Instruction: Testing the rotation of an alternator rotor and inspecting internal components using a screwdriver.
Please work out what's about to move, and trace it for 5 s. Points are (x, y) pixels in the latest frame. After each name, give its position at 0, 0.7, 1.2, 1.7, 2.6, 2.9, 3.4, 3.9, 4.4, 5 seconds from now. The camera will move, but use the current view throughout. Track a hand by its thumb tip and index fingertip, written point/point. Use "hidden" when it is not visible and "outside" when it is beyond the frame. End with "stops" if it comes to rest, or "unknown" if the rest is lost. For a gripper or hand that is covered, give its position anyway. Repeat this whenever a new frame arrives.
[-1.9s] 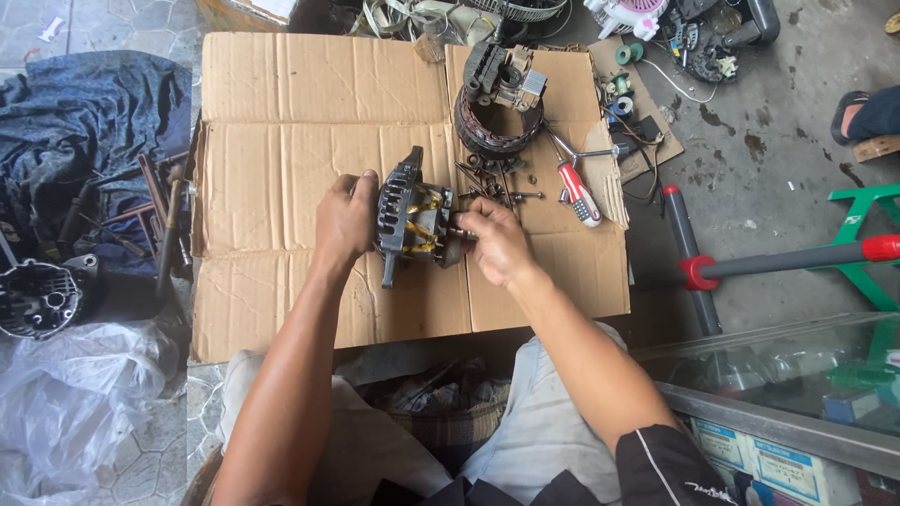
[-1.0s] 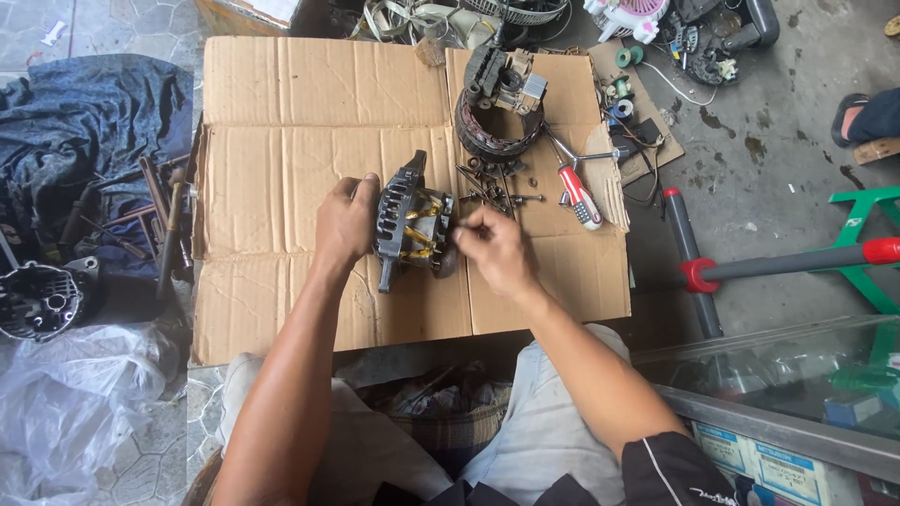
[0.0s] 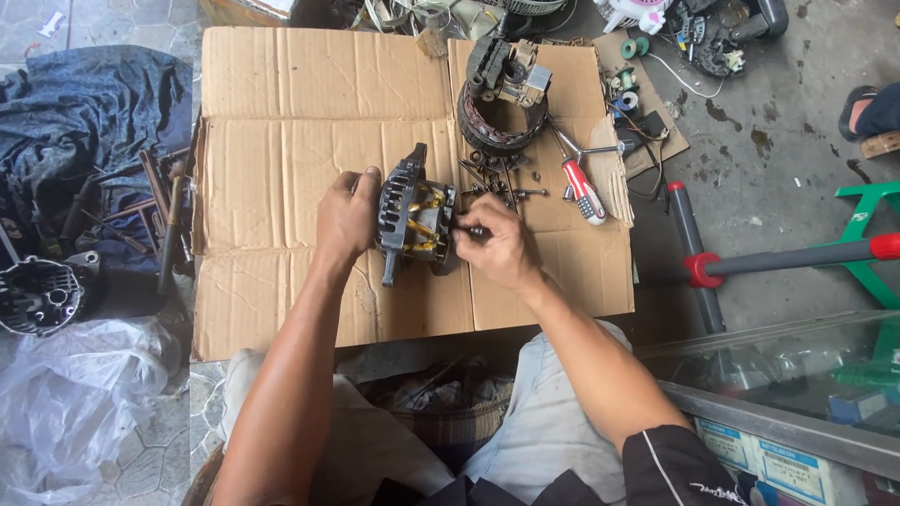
left hand: (376, 169)/(372, 182) (376, 168)/(371, 181) (376, 168)/(373, 182) (394, 189)/(386, 178) (378, 172)/(374, 185) stops
right hand: (458, 236)/(462, 229) (459, 233)/(464, 230) (457, 237)/(463, 230) (455, 216)/(462, 214) (456, 233)/(462, 229) (462, 236)/(467, 231) (463, 240)/(465, 231) (461, 240)/(462, 233) (460, 235)/(464, 232) (463, 223)/(468, 225)

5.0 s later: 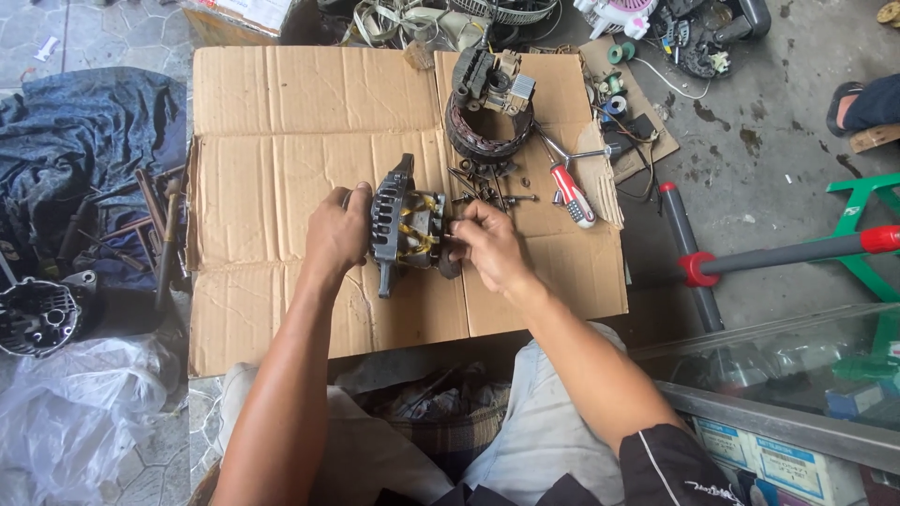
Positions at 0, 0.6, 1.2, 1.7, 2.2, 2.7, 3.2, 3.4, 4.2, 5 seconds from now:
right hand: (456, 229)/(461, 231) (451, 245)/(455, 240) (453, 229)/(457, 232) (453, 224)/(458, 209) (486, 163)/(498, 141) (500, 146)/(504, 139) (533, 124)/(536, 123) (531, 124)/(534, 123) (521, 134)/(526, 129) (520, 136)/(525, 129)

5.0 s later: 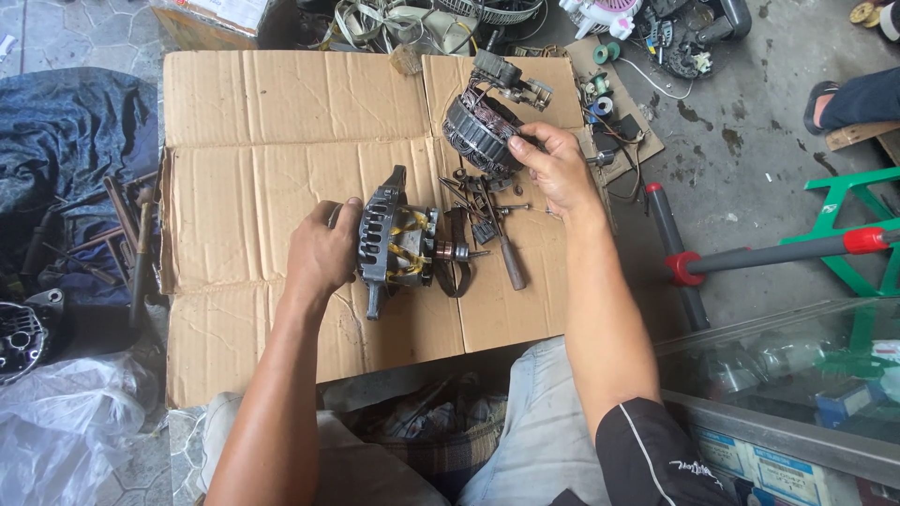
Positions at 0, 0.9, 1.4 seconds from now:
alternator stator ring with rectifier: (491, 118) (510, 112) (512, 112)
right hand: (509, 141)/(514, 134) (522, 106)/(523, 138) (533, 106)/(531, 136)

